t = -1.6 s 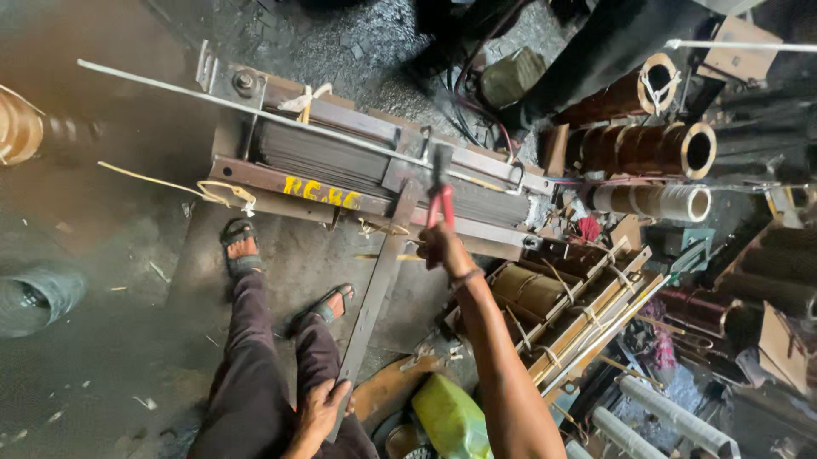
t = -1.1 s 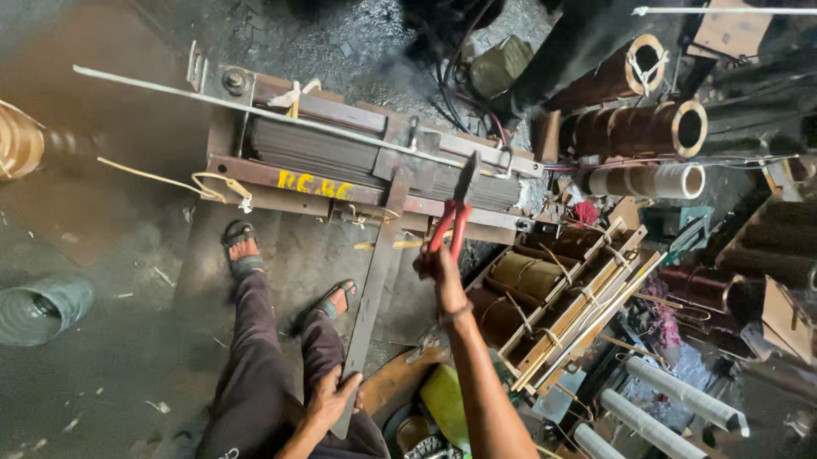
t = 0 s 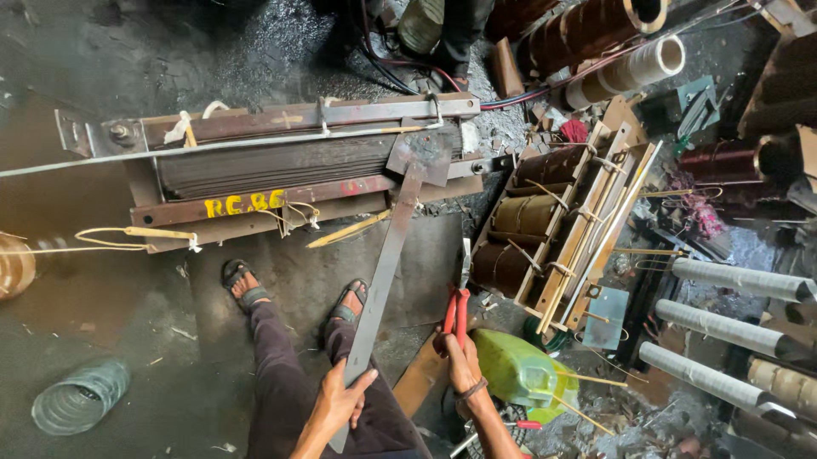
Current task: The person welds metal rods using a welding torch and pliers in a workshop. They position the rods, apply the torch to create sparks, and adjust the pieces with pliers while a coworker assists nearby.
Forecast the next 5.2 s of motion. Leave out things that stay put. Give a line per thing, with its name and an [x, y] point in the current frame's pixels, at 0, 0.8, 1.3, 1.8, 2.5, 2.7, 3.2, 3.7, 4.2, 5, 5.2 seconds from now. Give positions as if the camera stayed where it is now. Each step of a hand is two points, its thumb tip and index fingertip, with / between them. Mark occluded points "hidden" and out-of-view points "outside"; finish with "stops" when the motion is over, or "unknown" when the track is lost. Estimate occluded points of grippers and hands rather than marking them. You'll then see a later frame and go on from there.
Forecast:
red-handled pliers: [461, 296] [482, 186] [473, 140] [502, 323] [471, 353] [416, 415] [269, 397] [257, 380] [231, 384] [242, 366] [244, 366]
flat metal bar with square end plate: [382, 283] [426, 262] [428, 255] [451, 296] [450, 318] [362, 347] [158, 324] [179, 326] [165, 333] [176, 312] [177, 312]
left hand: [373, 374]/[363, 374] [439, 349]/[432, 353] [439, 350]/[435, 345] [466, 416]/[470, 402] [374, 399]/[379, 390] [152, 344]/[159, 343] [28, 295]/[38, 296] outside outside/[11, 162] outside [2, 180]/outside
right hand: [448, 334]/[437, 338] [478, 218]/[469, 226] [474, 156]/[460, 177] [462, 336]/[481, 325] [453, 404]/[497, 374] outside/[429, 419] outside/[289, 399] [247, 437]/[284, 389] [228, 435]/[263, 387] [246, 418]/[272, 364] [244, 421]/[274, 365]

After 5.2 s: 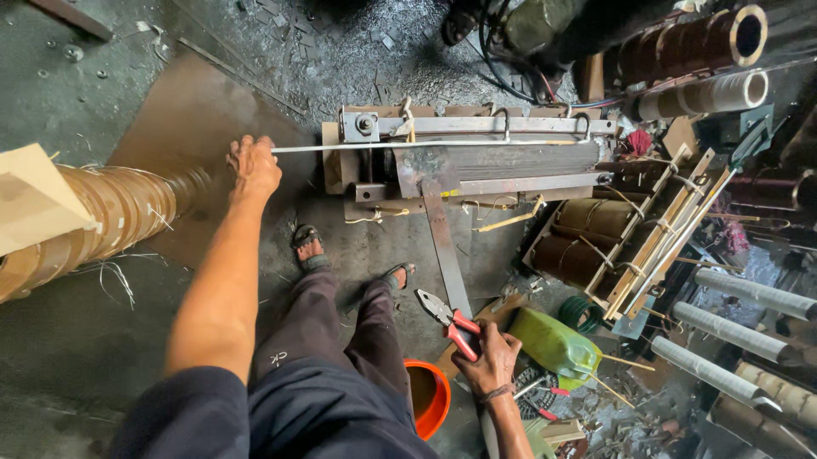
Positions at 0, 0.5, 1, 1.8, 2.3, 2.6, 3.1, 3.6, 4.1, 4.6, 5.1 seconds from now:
red-handled pliers: [452, 321] [434, 313] [391, 303] [400, 297] [426, 301] [530, 144] [551, 139] [442, 182] [473, 146] [439, 172] [433, 167]
flat metal bar with square end plate: [453, 280] [440, 280] [408, 272] [411, 264] stops
left hand: [275, 154]/[272, 140] [273, 159]/[270, 147] [266, 146]/[267, 141] [290, 129]/[284, 137] [290, 134]/[279, 139] [287, 135]/[279, 138] [286, 130]/[272, 129] [288, 126]/[272, 125] [293, 129]/[278, 124] [296, 129]/[281, 125] [300, 125]/[282, 119]
right hand: [456, 360]/[478, 323] [436, 337]/[454, 312] [393, 331]/[416, 304] [399, 327]/[419, 301] [414, 319]/[425, 299] [498, 212]/[482, 203] [487, 183]/[488, 166] [432, 196]/[431, 205] [449, 186]/[444, 199] [436, 209]/[434, 206] [435, 208]/[431, 225]

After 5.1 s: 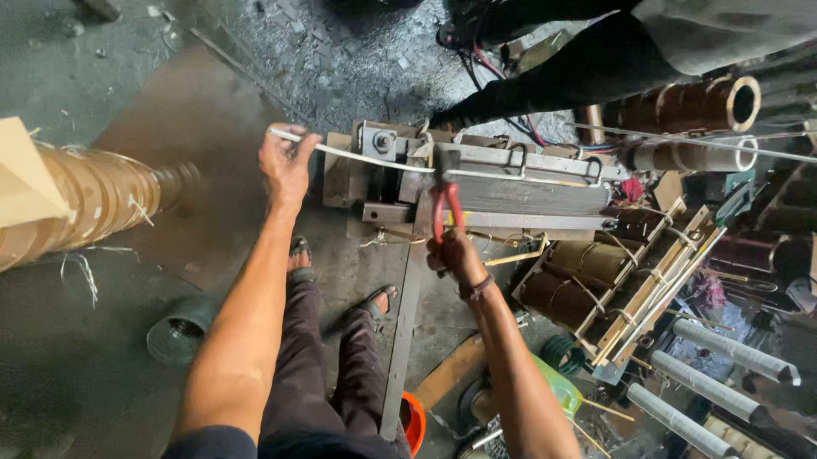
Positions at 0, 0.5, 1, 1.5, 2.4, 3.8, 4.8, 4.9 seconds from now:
red-handled pliers: [446, 194] [451, 225] [457, 270] [462, 293] [510, 201] [522, 205] [551, 292] [545, 255]
left hand: [317, 135]/[299, 126] [317, 135]/[299, 128] [313, 138]/[295, 126] [308, 139]/[286, 124] [299, 141]/[275, 128] [315, 138]/[294, 125] [314, 141]/[295, 130] [315, 142]/[296, 131]
right hand: [442, 236]/[437, 253] [442, 256]/[443, 268] [451, 300]/[443, 315] [451, 333]/[456, 339] [500, 238]/[531, 233] [513, 242]/[543, 233] [528, 327]/[541, 300] [539, 289]/[540, 273]

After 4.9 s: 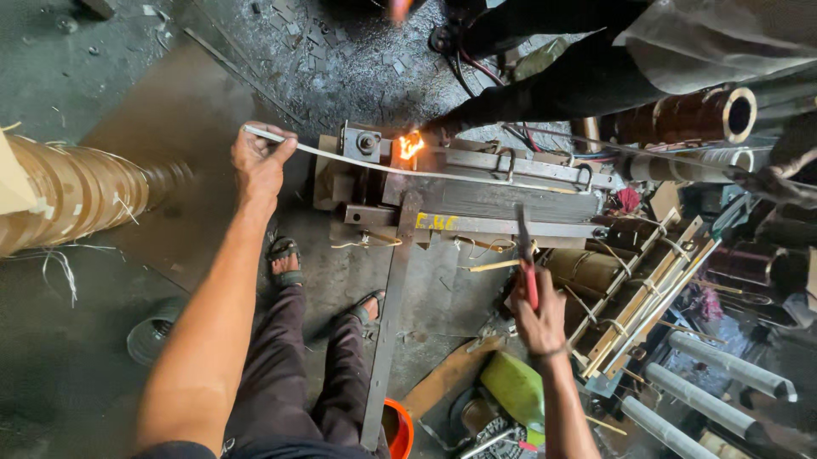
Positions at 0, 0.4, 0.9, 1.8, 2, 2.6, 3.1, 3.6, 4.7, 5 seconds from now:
red-handled pliers: [527, 261] [469, 99] [451, 144] [536, 219] [511, 201] [494, 200] stops
long thin silver metal rod: [415, 173] [408, 172] [408, 171] [411, 173] [406, 173] [409, 173] [417, 174] [427, 175] [440, 174] [442, 177]
left hand: [295, 141]/[275, 129] [297, 139]/[277, 129] [296, 139]/[273, 127] [293, 139]/[273, 129] [290, 138]/[268, 127] [285, 139]/[262, 126] [290, 138]/[268, 126] [294, 135]/[275, 124] [276, 135]/[266, 101] [291, 146]/[313, 144]
right hand: [522, 296]/[523, 280] [479, 132]/[497, 127] [488, 170]/[492, 158] [526, 254]/[546, 257] [503, 237]/[528, 238] [484, 244]/[516, 228] [446, 351]/[472, 351] [375, 404]/[374, 412] [377, 390]/[379, 402] [376, 390]/[379, 403]

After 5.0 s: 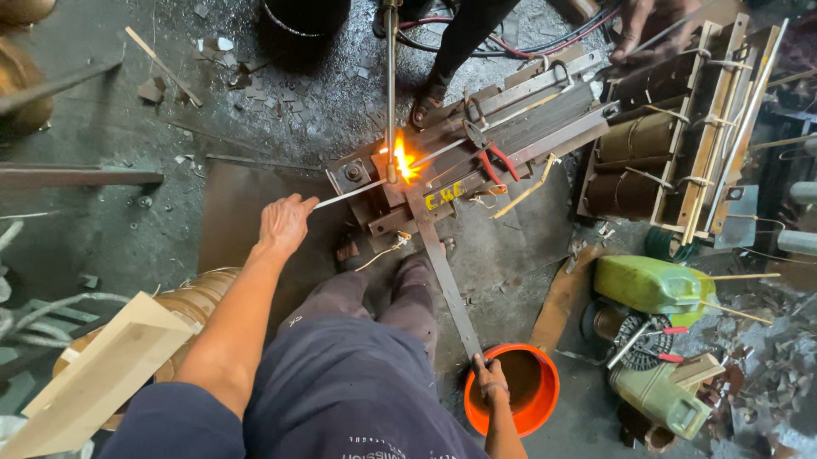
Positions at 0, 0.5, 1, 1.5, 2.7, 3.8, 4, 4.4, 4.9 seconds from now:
left hand: [302, 210]/[315, 199] [316, 205]/[311, 206] [316, 204]/[310, 208] [316, 203]/[310, 208] [311, 205]/[306, 206] [318, 200]/[312, 205] stops

